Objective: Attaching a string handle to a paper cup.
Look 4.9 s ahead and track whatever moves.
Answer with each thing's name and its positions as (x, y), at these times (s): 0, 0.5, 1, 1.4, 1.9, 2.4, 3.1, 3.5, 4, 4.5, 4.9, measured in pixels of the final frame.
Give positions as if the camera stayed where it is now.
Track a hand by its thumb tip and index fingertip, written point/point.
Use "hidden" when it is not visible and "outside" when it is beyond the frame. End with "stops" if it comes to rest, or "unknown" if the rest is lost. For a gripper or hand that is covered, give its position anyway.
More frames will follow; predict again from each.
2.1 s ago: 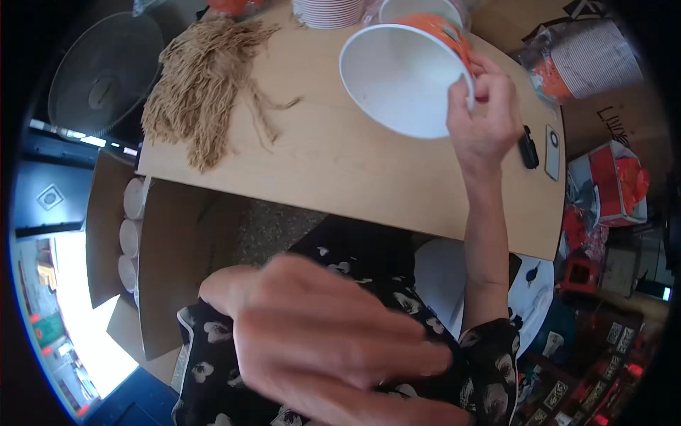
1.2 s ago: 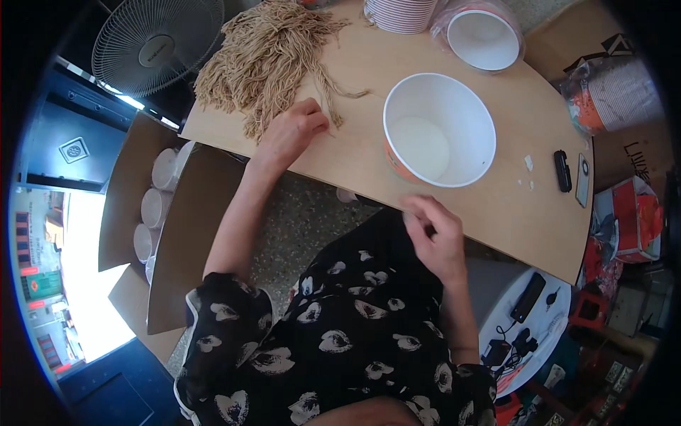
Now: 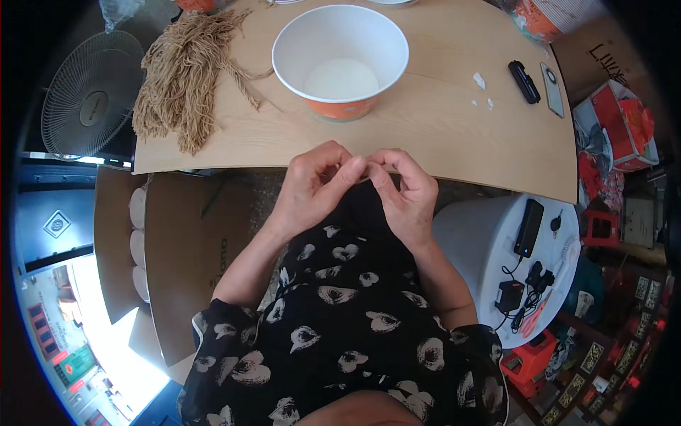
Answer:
single piece of tan twine: (364, 174) (368, 190) (378, 182) (377, 181) (376, 179) (381, 179) (397, 88) (395, 89) (390, 89) (395, 90) (397, 90)
left hand: (361, 165)/(353, 170) (360, 185)/(354, 184) (367, 175)/(360, 179) (368, 177)/(366, 179) (368, 159)/(364, 191) (373, 179)/(369, 177) (373, 74)/(379, 69) (375, 77)/(381, 70) (380, 78)/(380, 75) (379, 77)/(382, 74) (375, 80)/(376, 81)
right hand: (372, 166)/(371, 159) (380, 188)/(374, 186) (383, 193)/(382, 175) (386, 186)/(388, 181) (386, 183)/(387, 177) (389, 187)/(387, 181) (404, 95)/(406, 94) (394, 99)/(400, 97) (392, 93)/(394, 90) (397, 94)/(397, 88) (397, 99)/(402, 91)

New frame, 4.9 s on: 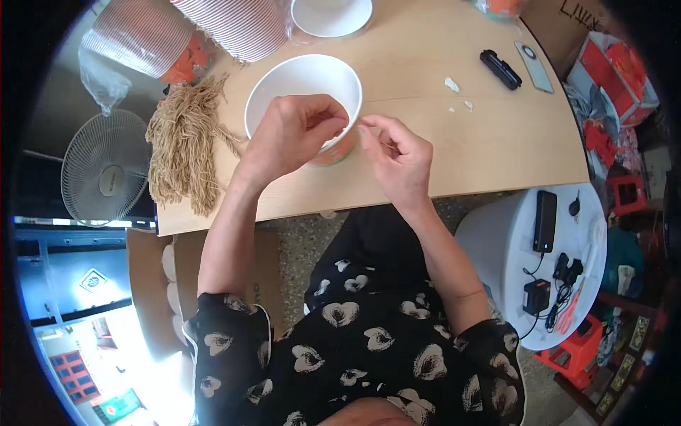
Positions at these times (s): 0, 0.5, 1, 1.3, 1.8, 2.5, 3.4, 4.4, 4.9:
single piece of tan twine: (360, 126) (367, 124) (366, 130) (367, 128) (350, 109) (378, 182) (416, 229) (390, 230) (394, 230)
left hand: (335, 123)/(338, 122) (342, 130)/(350, 116) (345, 130)/(350, 124) (341, 118)/(343, 105) (335, 96)/(338, 81) (376, 191)/(379, 164) (404, 241)/(410, 224) (373, 206)/(387, 253) (376, 227)/(380, 234)
right hand: (362, 134)/(365, 124) (376, 126)/(373, 119) (376, 120)/(375, 110) (381, 117)/(377, 109) (373, 104)/(367, 87) (389, 173)/(390, 179) (425, 222)/(424, 224) (399, 230)/(398, 225) (394, 236)/(394, 224)

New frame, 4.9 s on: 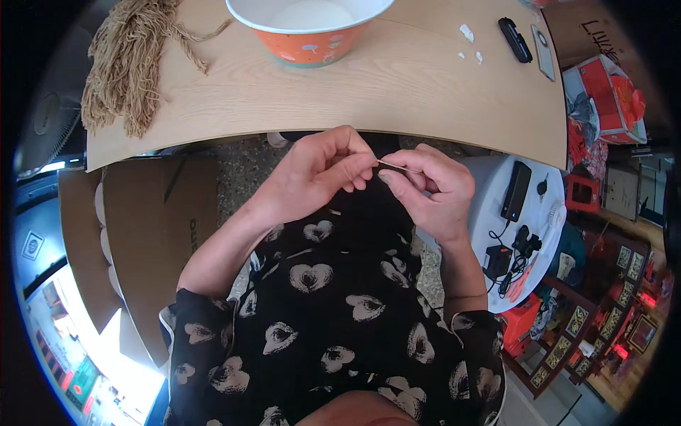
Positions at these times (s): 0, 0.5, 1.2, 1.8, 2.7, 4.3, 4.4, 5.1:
orange and white paper cup: (310, 23) (310, 23) (310, 23) outside outside (242, 21) stops
single piece of tan twine: (390, 165) (374, 158) (375, 129) (374, 34) (372, 28) outside outside (402, 18)
left hand: (371, 158)/(370, 168) (366, 161)/(367, 156) (360, 102)/(350, 109) (343, 9)/(350, 3) (352, 14)/(355, 14) outside outside (387, 12)/(385, 21)
right hand: (386, 173)/(391, 158) (381, 168)/(379, 157) (403, 131)/(403, 124) (379, 50)/(381, 43) (372, 32)/(374, 29) outside outside (422, 4)/(406, 21)

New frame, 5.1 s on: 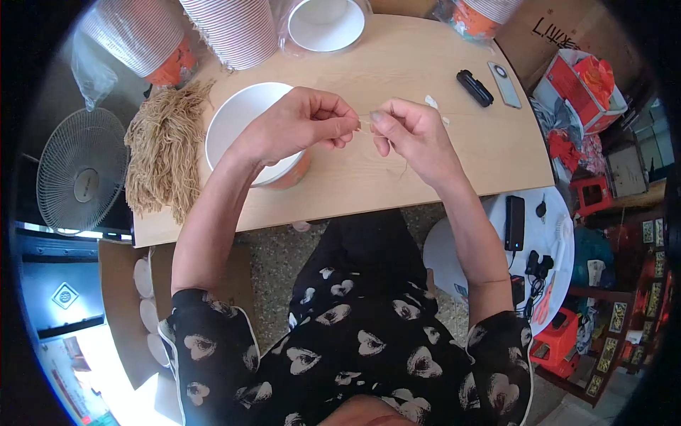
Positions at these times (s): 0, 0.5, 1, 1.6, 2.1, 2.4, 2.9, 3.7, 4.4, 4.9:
single piece of tan twine: (365, 127) (363, 125) (350, 124) (355, 111) (343, 122) (345, 122) (346, 123) (348, 123) (348, 119) (345, 124)
left hand: (354, 127)/(355, 131) (347, 127)/(358, 125) (344, 130)/(351, 108) (338, 122)/(343, 124) (334, 115)/(338, 116) (337, 120)/(340, 118) (337, 116)/(342, 120) (343, 130)/(343, 124) stops
right hand: (374, 113)/(369, 127) (381, 122)/(373, 122) (354, 117)/(348, 119) (372, 91)/(358, 84) (348, 132)/(359, 123) (347, 132)/(353, 128) (349, 131)/(357, 128) (352, 124)/(353, 124) (364, 117)/(359, 108) (351, 125)/(351, 115)

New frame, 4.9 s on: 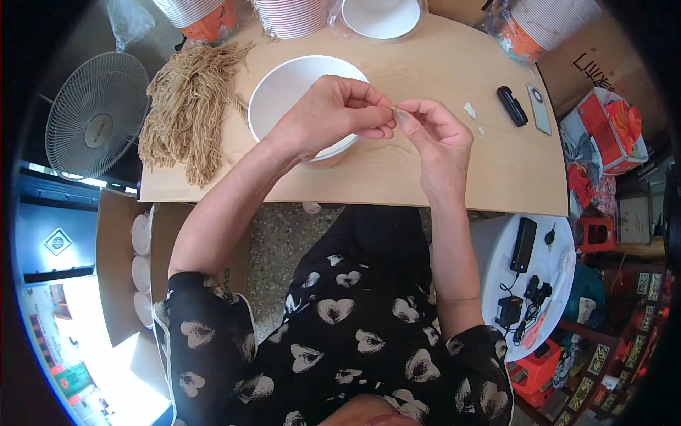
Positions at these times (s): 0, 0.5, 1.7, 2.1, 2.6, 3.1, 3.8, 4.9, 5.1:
single piece of tan twine: (395, 112) (396, 127) (397, 130) (400, 130) (400, 131) (401, 128) (405, 125) (431, 136) (428, 146)
left hand: (389, 113)/(390, 115) (390, 117)/(389, 112) (387, 117)/(389, 111) (389, 119)/(391, 112) (389, 122)/(392, 117) (392, 123)/(394, 119) (388, 123)/(398, 109) (383, 145)/(385, 137) (373, 149)/(382, 136)
right hand: (401, 114)/(402, 105) (401, 114)/(392, 108) (407, 118)/(397, 115) (417, 118)/(407, 115) (415, 120)/(406, 116) (408, 121)/(403, 115) (423, 115)/(417, 116) (499, 144)/(485, 143) (526, 171)/(514, 173)

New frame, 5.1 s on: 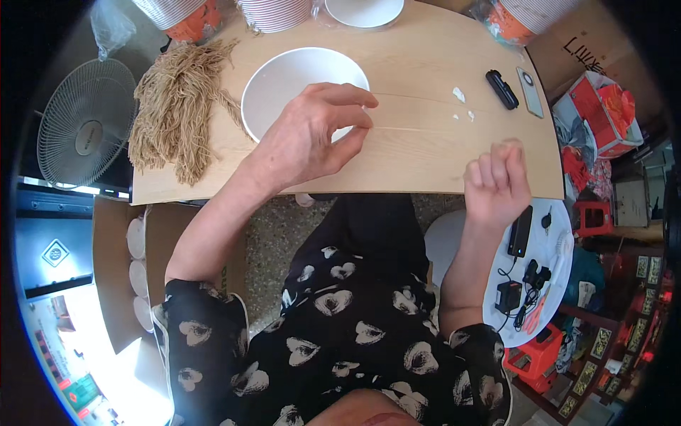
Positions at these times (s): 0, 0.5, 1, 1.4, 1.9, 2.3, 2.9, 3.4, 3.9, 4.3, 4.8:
orange and white paper cup: (304, 101) (311, 103) (321, 74) (303, 86) (305, 87) (305, 87) (305, 87) (305, 87) (319, 96) (317, 95) (342, 104)
single piece of tan twine: (415, 130) (388, 175) (358, 200) (369, 127) (322, 145) (277, 166) (290, 163) (284, 144) (265, 97) (263, 98) (302, 141)
left hand: (359, 136)/(367, 123) (268, 64)/(283, 46) (337, 44)/(367, 29) (301, 47)/(318, 36) (349, 233)/(363, 187) (303, 219)/(302, 211) (332, 227)/(327, 194) (313, 184)/(315, 181) (307, 145)/(306, 139) (307, 141)/(305, 138) (298, 140)/(300, 141)
right hand: (517, 151)/(505, 154) (441, 232)/(424, 222) (380, 223)/(368, 217) (434, 197)/(413, 207) (361, 201)/(348, 218) (341, 201)/(342, 194) (334, 211)/(333, 210) (356, 110)/(346, 92) (326, 136)/(321, 128) (323, 136)/(318, 128) (313, 129)/(311, 128)

